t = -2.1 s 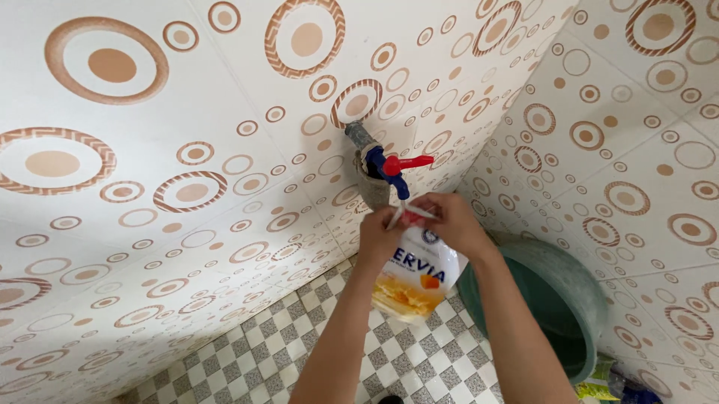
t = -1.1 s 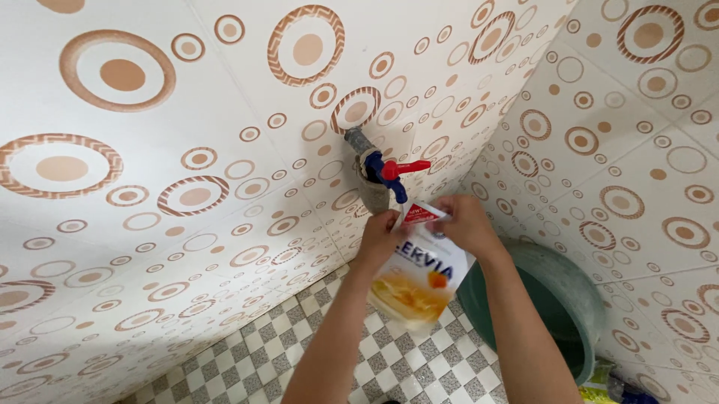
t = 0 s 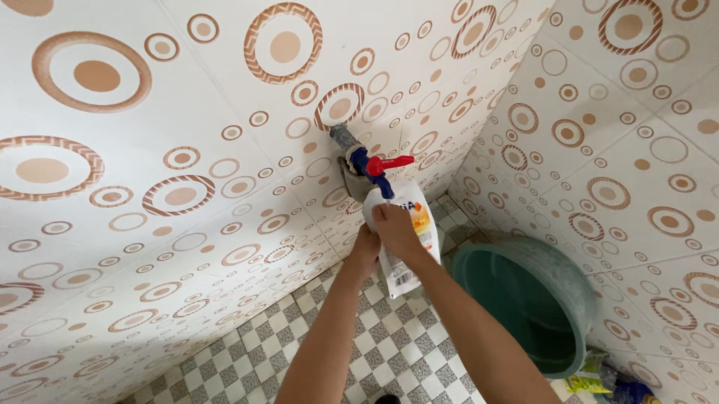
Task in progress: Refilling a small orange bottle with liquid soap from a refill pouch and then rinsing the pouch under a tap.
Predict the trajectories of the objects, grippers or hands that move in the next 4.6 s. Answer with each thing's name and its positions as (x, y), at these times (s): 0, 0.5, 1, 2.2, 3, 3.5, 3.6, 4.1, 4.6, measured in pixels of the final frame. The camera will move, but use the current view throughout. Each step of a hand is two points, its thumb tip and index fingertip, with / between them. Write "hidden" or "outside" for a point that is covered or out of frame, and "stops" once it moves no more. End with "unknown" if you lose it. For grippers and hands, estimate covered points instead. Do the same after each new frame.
white Lervia soap refill pouch: (407, 233) (409, 235) (421, 223) (551, 286) outside outside outside outside outside
red tap handle: (389, 164) (389, 164) (378, 174) (365, 165) hidden hidden hidden hidden hidden
left hand: (383, 223)/(386, 221) (388, 229)/(386, 224) (397, 218)/(397, 203) (524, 307)/(517, 298) outside outside outside outside outside
right hand: (374, 208)/(377, 215) (370, 198)/(369, 211) (374, 183)/(400, 151) (570, 318)/(570, 300) outside outside outside outside outside

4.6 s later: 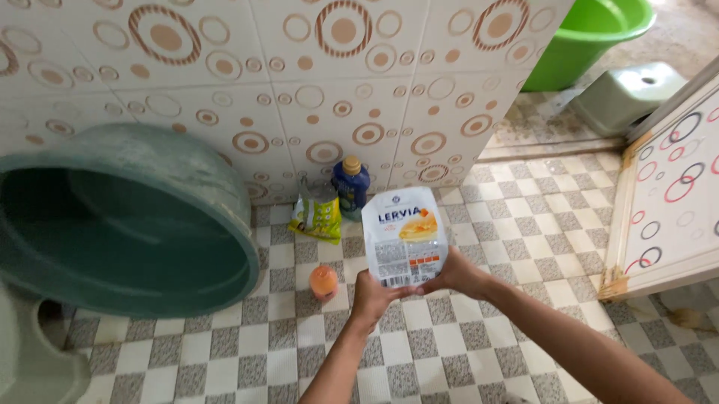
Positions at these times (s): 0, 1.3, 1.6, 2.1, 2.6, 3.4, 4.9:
white Lervia soap refill pouch: (404, 237) (378, 255) (376, 249) (393, 260) (404, 271) (384, 252) (390, 254)
left hand: (417, 290)/(407, 270) (394, 287)/(385, 274) (390, 284)/(384, 270) (399, 292)/(392, 278) (394, 320)/(391, 305) (393, 309)/(384, 285) (378, 298)/(369, 285)
right hand: (419, 292)/(413, 266) (391, 285)/(386, 274) (391, 289)/(384, 264) (405, 271)/(403, 275) (412, 258)/(417, 246) (390, 313)/(390, 301) (385, 304)/(386, 291)

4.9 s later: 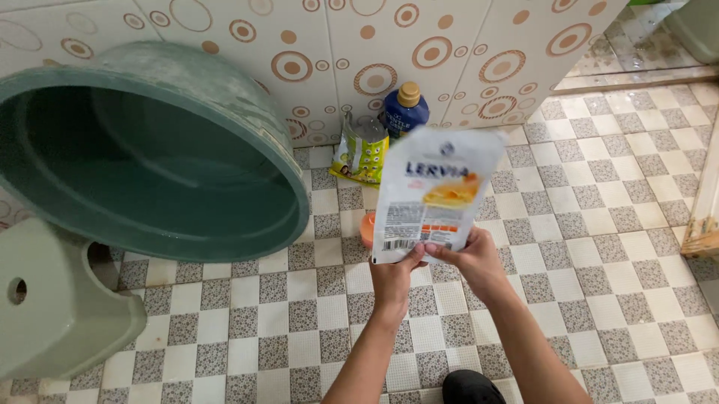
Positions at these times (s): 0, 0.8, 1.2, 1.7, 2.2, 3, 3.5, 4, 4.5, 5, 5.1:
white Lervia soap refill pouch: (435, 194) (416, 194) (425, 197) (424, 208) (423, 203) (422, 219) (426, 223) (418, 234) (414, 239) (432, 219) (435, 213)
left hand: (420, 243)/(409, 229) (423, 260)/(417, 244) (413, 253)/(413, 242) (416, 255)/(418, 249) (413, 248)/(415, 247) (416, 257)/(412, 241) (411, 263)/(413, 255) (411, 250)/(409, 242) (393, 250)/(401, 248) (376, 244)/(395, 238) (377, 248)/(403, 237)
right hand: (429, 250)/(429, 235) (426, 260)/(433, 238) (440, 254)/(440, 243) (436, 245)/(436, 240) (431, 242)/(433, 239) (428, 251)/(430, 233) (436, 250)/(439, 227) (427, 242)/(424, 244) (435, 240)/(432, 235) (441, 224)/(438, 218) (448, 219)/(442, 213)

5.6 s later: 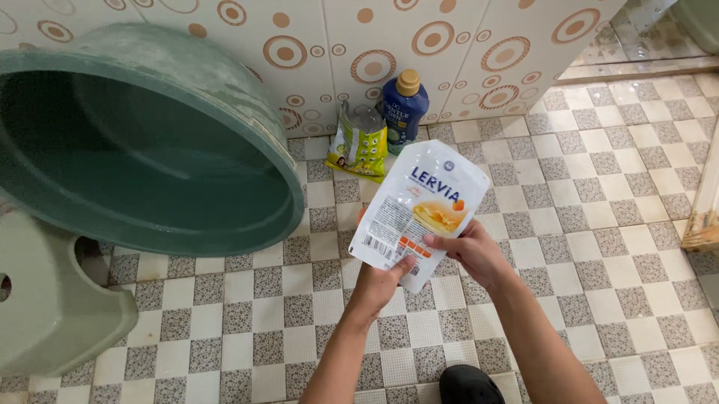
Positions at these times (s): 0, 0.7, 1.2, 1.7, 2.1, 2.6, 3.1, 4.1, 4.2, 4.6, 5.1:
white Lervia soap refill pouch: (420, 213) (421, 209) (432, 206) (428, 196) (393, 184) (393, 189) (403, 192) (395, 220) (396, 229) (406, 257) (409, 270)
left hand: (413, 257)/(405, 230) (414, 251)/(385, 209) (420, 256)/(414, 237) (392, 246)/(392, 240) (396, 241)/(394, 236) (388, 233)/(395, 221) (377, 218)/(393, 214) (381, 216)/(377, 208) (383, 222)/(381, 215) (409, 254)/(397, 236) (403, 253)/(396, 235)
right hand: (429, 238)/(425, 224) (426, 223)/(432, 206) (436, 214)/(441, 195) (431, 231)/(431, 223) (421, 245)/(416, 227) (400, 255)/(400, 238) (407, 259)/(411, 239) (391, 289)/(399, 266) (433, 298)/(424, 261) (406, 261)/(406, 236) (423, 245)/(425, 232)

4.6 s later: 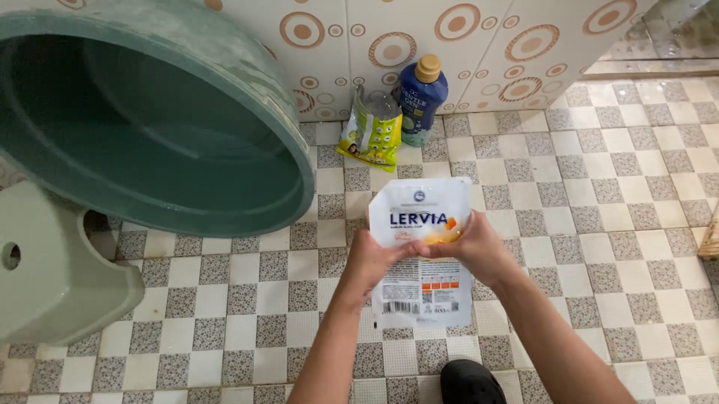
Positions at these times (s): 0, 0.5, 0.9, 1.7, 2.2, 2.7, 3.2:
white Lervia soap refill pouch: (420, 250) (423, 264) (424, 270) (421, 264) (419, 268) (420, 268) (419, 276)
left hand: (424, 248)/(412, 228) (417, 245)/(411, 226) (413, 250)/(409, 241) (401, 274)/(409, 253) (398, 277)/(398, 261) (397, 277)/(396, 260) (399, 281)/(399, 253)
right hand: (420, 254)/(422, 228) (439, 239)/(442, 225) (449, 239)/(451, 234) (462, 233)/(468, 228) (466, 233)/(465, 233) (465, 253)/(457, 236) (462, 252)/(460, 244)

